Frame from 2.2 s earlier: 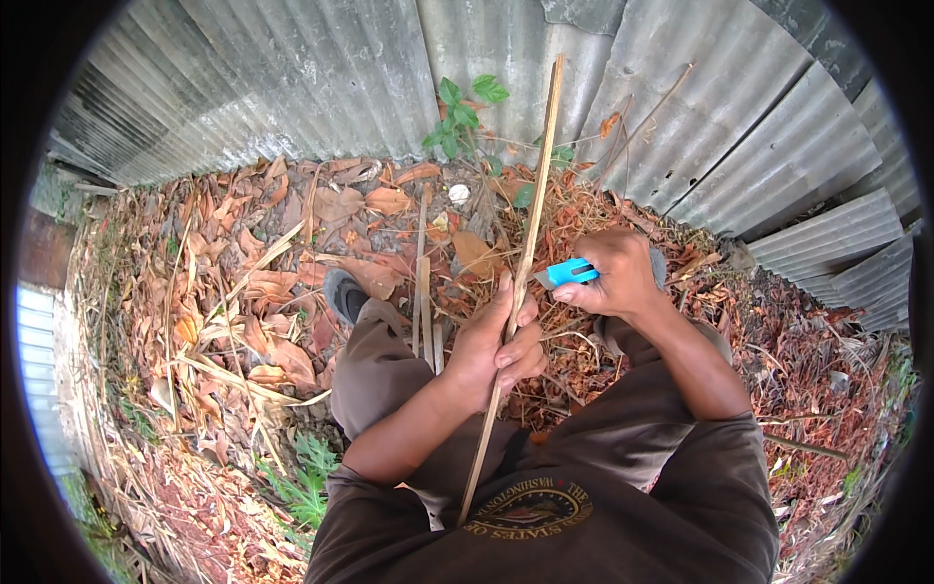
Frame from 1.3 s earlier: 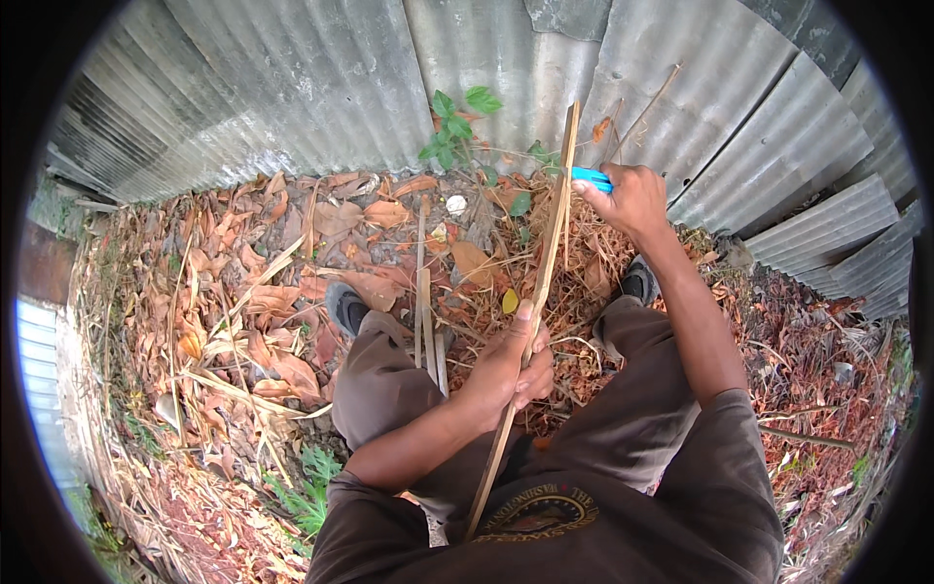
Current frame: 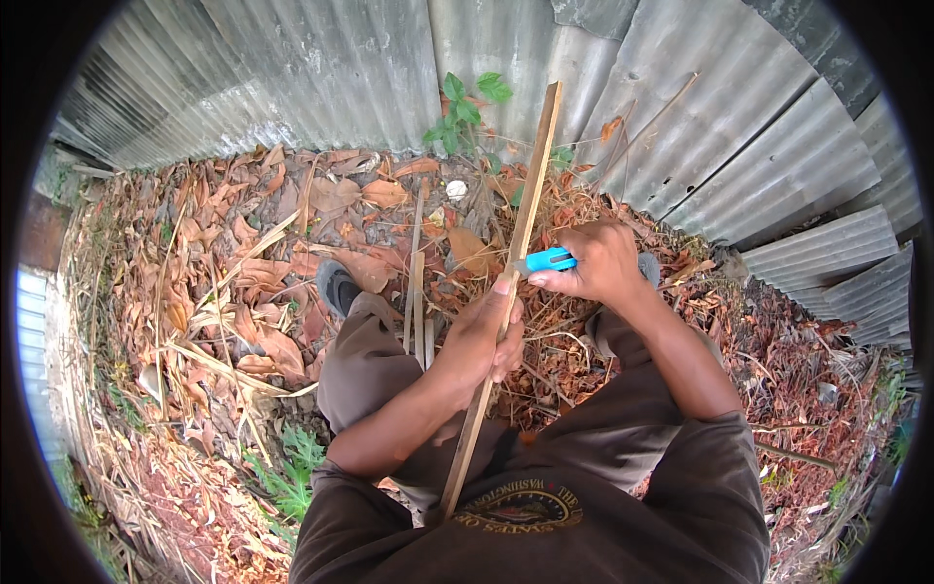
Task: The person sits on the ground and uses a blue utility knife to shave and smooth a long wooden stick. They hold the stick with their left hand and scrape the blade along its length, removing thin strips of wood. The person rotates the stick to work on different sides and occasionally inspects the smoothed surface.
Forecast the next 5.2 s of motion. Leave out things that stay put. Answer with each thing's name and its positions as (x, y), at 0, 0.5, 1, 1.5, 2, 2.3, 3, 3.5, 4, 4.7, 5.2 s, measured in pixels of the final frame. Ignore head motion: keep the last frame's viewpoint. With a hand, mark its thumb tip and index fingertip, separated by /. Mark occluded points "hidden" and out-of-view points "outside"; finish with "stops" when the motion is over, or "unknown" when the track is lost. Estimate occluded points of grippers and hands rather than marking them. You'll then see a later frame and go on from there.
long flat wooden stick: (509, 296) (526, 316) (481, 309) (480, 307) (496, 321) (539, 355) (514, 314) (505, 312) (567, 379) (555, 330) (556, 314)
blue utility knife: (549, 260) (605, 170) (613, 170) (528, 273) (559, 208) (675, 166) (583, 216) (570, 233) (666, 156) (668, 177) (641, 209)
left hand: (500, 277)/(517, 321) (522, 300)/(530, 344) (482, 297)/(500, 322) (489, 308)/(503, 314) (508, 330)/(512, 333) (533, 380)/(537, 387) (520, 342)/(523, 344) (512, 348)/(513, 343) (538, 403)/(544, 395) (538, 370)/(537, 376) (552, 333)/(550, 357)
right hand: (530, 284)/(573, 257) (582, 174)/(613, 179) (595, 161)/(621, 190) (509, 292)/(552, 276) (537, 223)/(573, 212) (655, 145)/(671, 183) (561, 226)/(598, 225) (550, 246)/(594, 244) (636, 142)/(655, 177) (641, 157)/(658, 193) (625, 217)/(645, 217)

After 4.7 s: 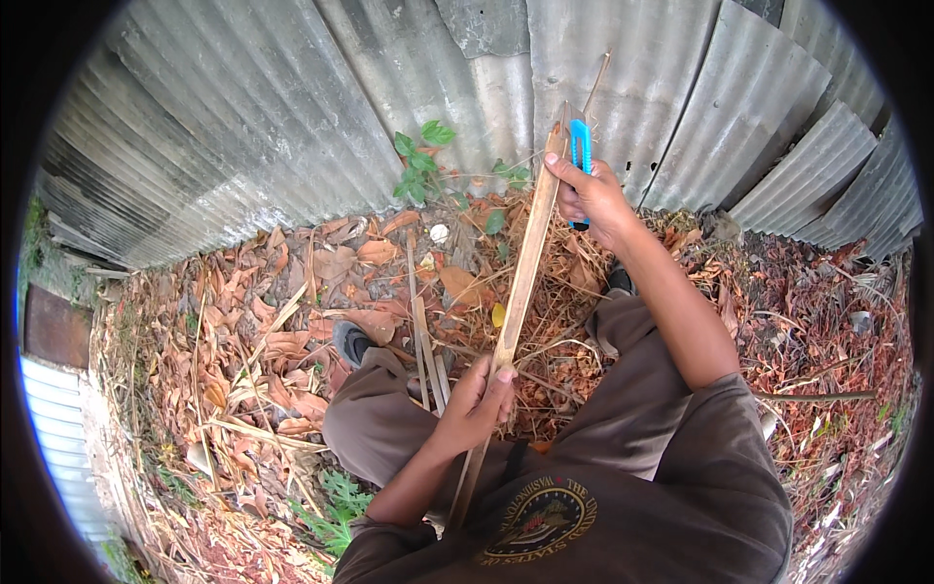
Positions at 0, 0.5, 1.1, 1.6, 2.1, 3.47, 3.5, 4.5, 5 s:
long flat wooden stick: (511, 333) (509, 319) (495, 352) (509, 332) (516, 348) (494, 360) (494, 359) (485, 349) (491, 357)
blue utility knife: (581, 164) (570, 202) (652, 148) (564, 212) (568, 167) (533, 292) (534, 278) (550, 296) (526, 327)
left hand: (509, 372)/(512, 379) (507, 336)/(516, 358) (496, 387)/(506, 408) (502, 362)/(511, 388) (520, 379)/(529, 399) (503, 382)/(512, 396) (503, 381)/(512, 395) (498, 356)/(508, 362) (494, 356)/(506, 375)
right hand: (548, 155)/(577, 181) (549, 214)/(582, 207) (624, 123)/(645, 159) (546, 233)/(581, 222) (555, 163)/(587, 167) (517, 325)/(553, 271) (518, 320)/(554, 268) (536, 318)/(570, 291) (514, 351)/(550, 307)

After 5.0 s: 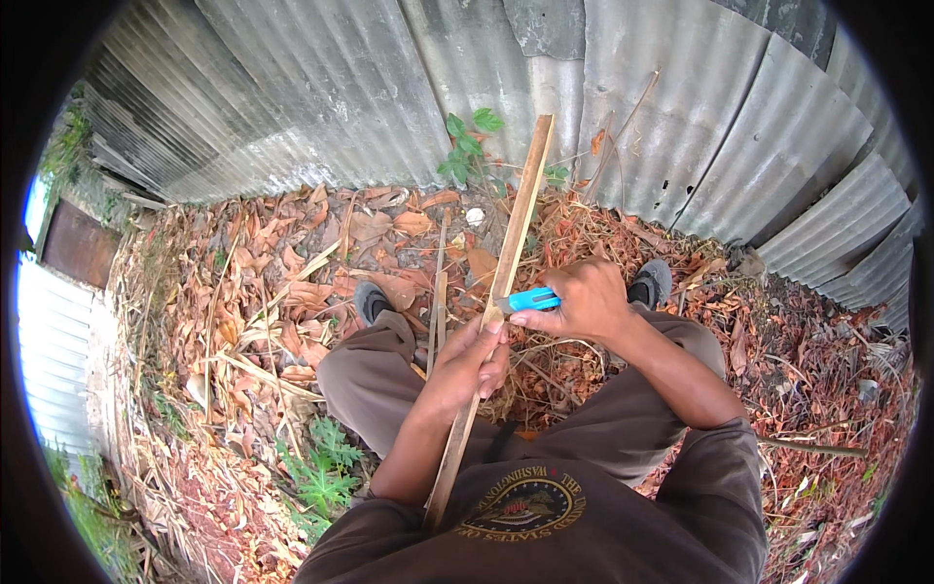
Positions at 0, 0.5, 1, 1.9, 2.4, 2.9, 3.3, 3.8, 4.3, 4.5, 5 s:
long flat wooden stick: (493, 317) (503, 323) (494, 309) (497, 293) (503, 293) (505, 314) (506, 321) (510, 332) (513, 338) (540, 346) (510, 326)
blue utility knife: (533, 299) (561, 223) (538, 256) (566, 228) (538, 267) (566, 193) (573, 184) (590, 177) (601, 175) (667, 163) (548, 303)
left hand: (496, 316)/(505, 337) (495, 324)/(504, 349) (486, 323)/(497, 351) (496, 289)/(507, 308) (513, 283)/(525, 286) (518, 321)/(511, 300) (517, 337)/(505, 313) (521, 360)/(504, 328) (522, 376)/(514, 342) (529, 376)/(541, 361) (512, 343)/(524, 338)
right hand: (516, 317)/(559, 287) (535, 247)/(578, 238) (525, 259)/(568, 230) (550, 238)/(584, 241) (522, 285)/(567, 265) (543, 203)/(585, 212) (547, 197)/(592, 213) (559, 188)/(599, 206) (586, 167)/(620, 194) (644, 145)/(662, 189) (537, 328)/(585, 306)

